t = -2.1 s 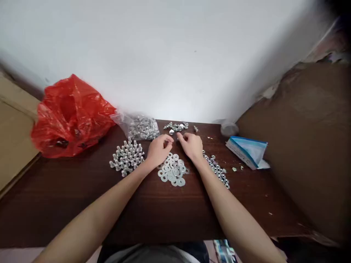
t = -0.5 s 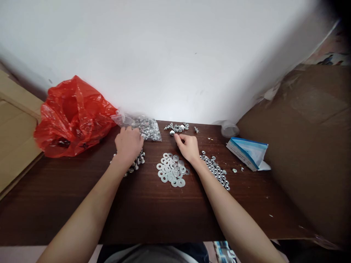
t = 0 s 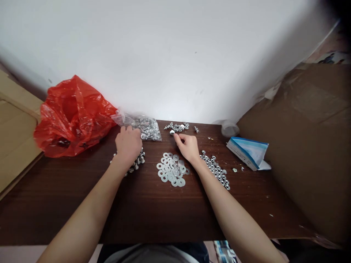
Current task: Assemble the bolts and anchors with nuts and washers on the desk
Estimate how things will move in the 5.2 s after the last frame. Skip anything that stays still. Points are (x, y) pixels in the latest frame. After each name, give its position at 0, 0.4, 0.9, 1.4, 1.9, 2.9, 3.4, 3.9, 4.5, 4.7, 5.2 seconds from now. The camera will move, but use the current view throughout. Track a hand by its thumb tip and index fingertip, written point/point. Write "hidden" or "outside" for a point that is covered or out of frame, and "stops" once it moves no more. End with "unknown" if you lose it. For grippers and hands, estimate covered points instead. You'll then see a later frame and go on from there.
silver bolt: hidden hidden hidden hidden (161, 142) (164, 146) (165, 148) hidden hidden hidden hidden
left hand: (138, 136)/(139, 138) (142, 137)/(141, 139) (145, 144)/(143, 146) (146, 141)/(148, 141) (164, 133)/(162, 133) (175, 145)/(179, 141) (166, 134)/(167, 135) (169, 143)/(173, 144) (161, 149)/(169, 150) (161, 148)/(166, 148) (160, 148)/(165, 148)
right hand: (175, 134)/(182, 146) (176, 133)/(181, 146) (166, 163)/(163, 154) (169, 159)/(164, 160) (168, 158)/(165, 154) (173, 149)/(171, 153) (170, 157)/(167, 155) stops

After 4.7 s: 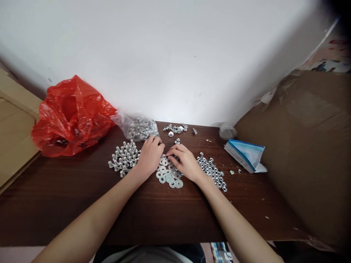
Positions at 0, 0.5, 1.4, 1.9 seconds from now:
left hand: (159, 149)/(164, 150) (158, 149)/(164, 150) (160, 150)/(174, 142) (166, 151)/(176, 150)
right hand: (171, 156)/(166, 157) (170, 157)/(167, 156) (178, 156)/(173, 158) (176, 157)/(171, 156)

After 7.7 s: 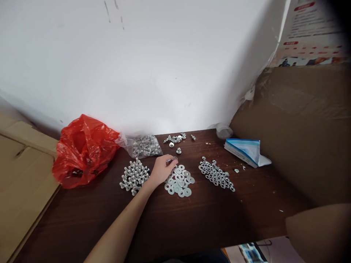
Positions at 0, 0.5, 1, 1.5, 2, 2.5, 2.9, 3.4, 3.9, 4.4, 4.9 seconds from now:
left hand: (177, 160)/(177, 164) (177, 161)/(177, 167) (175, 157)/(177, 164) (172, 155)/(172, 164) (169, 158)/(172, 150) (170, 158)/(167, 143) (170, 160)/(168, 144) (170, 160)/(168, 145) (171, 160)/(169, 146) stops

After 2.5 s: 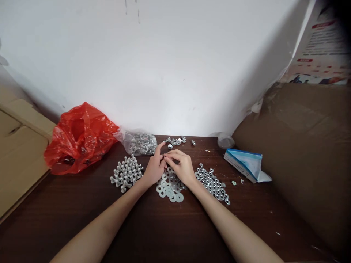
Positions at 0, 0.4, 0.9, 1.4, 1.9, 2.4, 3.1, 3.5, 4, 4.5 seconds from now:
left hand: (166, 159)/(165, 143) (166, 160)/(166, 145) (165, 161)/(166, 145) (166, 161)/(167, 147) (166, 162)/(168, 147) (166, 163)/(169, 148) (170, 159)/(171, 163) (169, 157)/(171, 166) stops
right hand: (166, 157)/(162, 157) (166, 158)/(164, 158) (167, 158)/(164, 160) (166, 159)/(164, 158) (167, 160)/(164, 157) (168, 160)/(164, 160) (171, 155)/(167, 156) (177, 154)/(175, 149) (178, 155)/(176, 153) (201, 172)/(201, 166)

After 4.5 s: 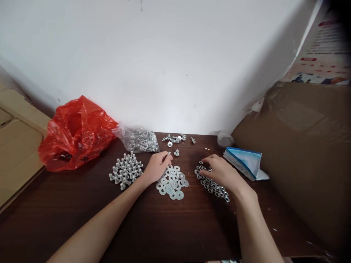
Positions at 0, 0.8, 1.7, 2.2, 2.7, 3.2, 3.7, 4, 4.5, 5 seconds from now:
silver bolt: (169, 154) (166, 154) (164, 152) stops
silver hex nut: hidden (203, 161) (165, 151) hidden hidden hidden hidden (161, 147) (162, 148) (164, 148)
left hand: (171, 156)/(172, 165) (168, 154)/(169, 162) (168, 154)/(171, 160) (167, 152)/(171, 157) (164, 151)/(168, 155) (164, 150)/(167, 154) (163, 152)/(165, 157) (162, 152)/(165, 155) (163, 152)/(163, 151) (164, 150)/(165, 151)
right hand: (201, 170)/(201, 164) (205, 161)/(202, 159) (168, 150)/(166, 150) (166, 148)/(162, 149) (165, 146)/(161, 146) (165, 146)/(160, 143) (165, 150)/(158, 144) (165, 150)/(159, 145) (166, 149)/(162, 148) (167, 148)/(164, 148)

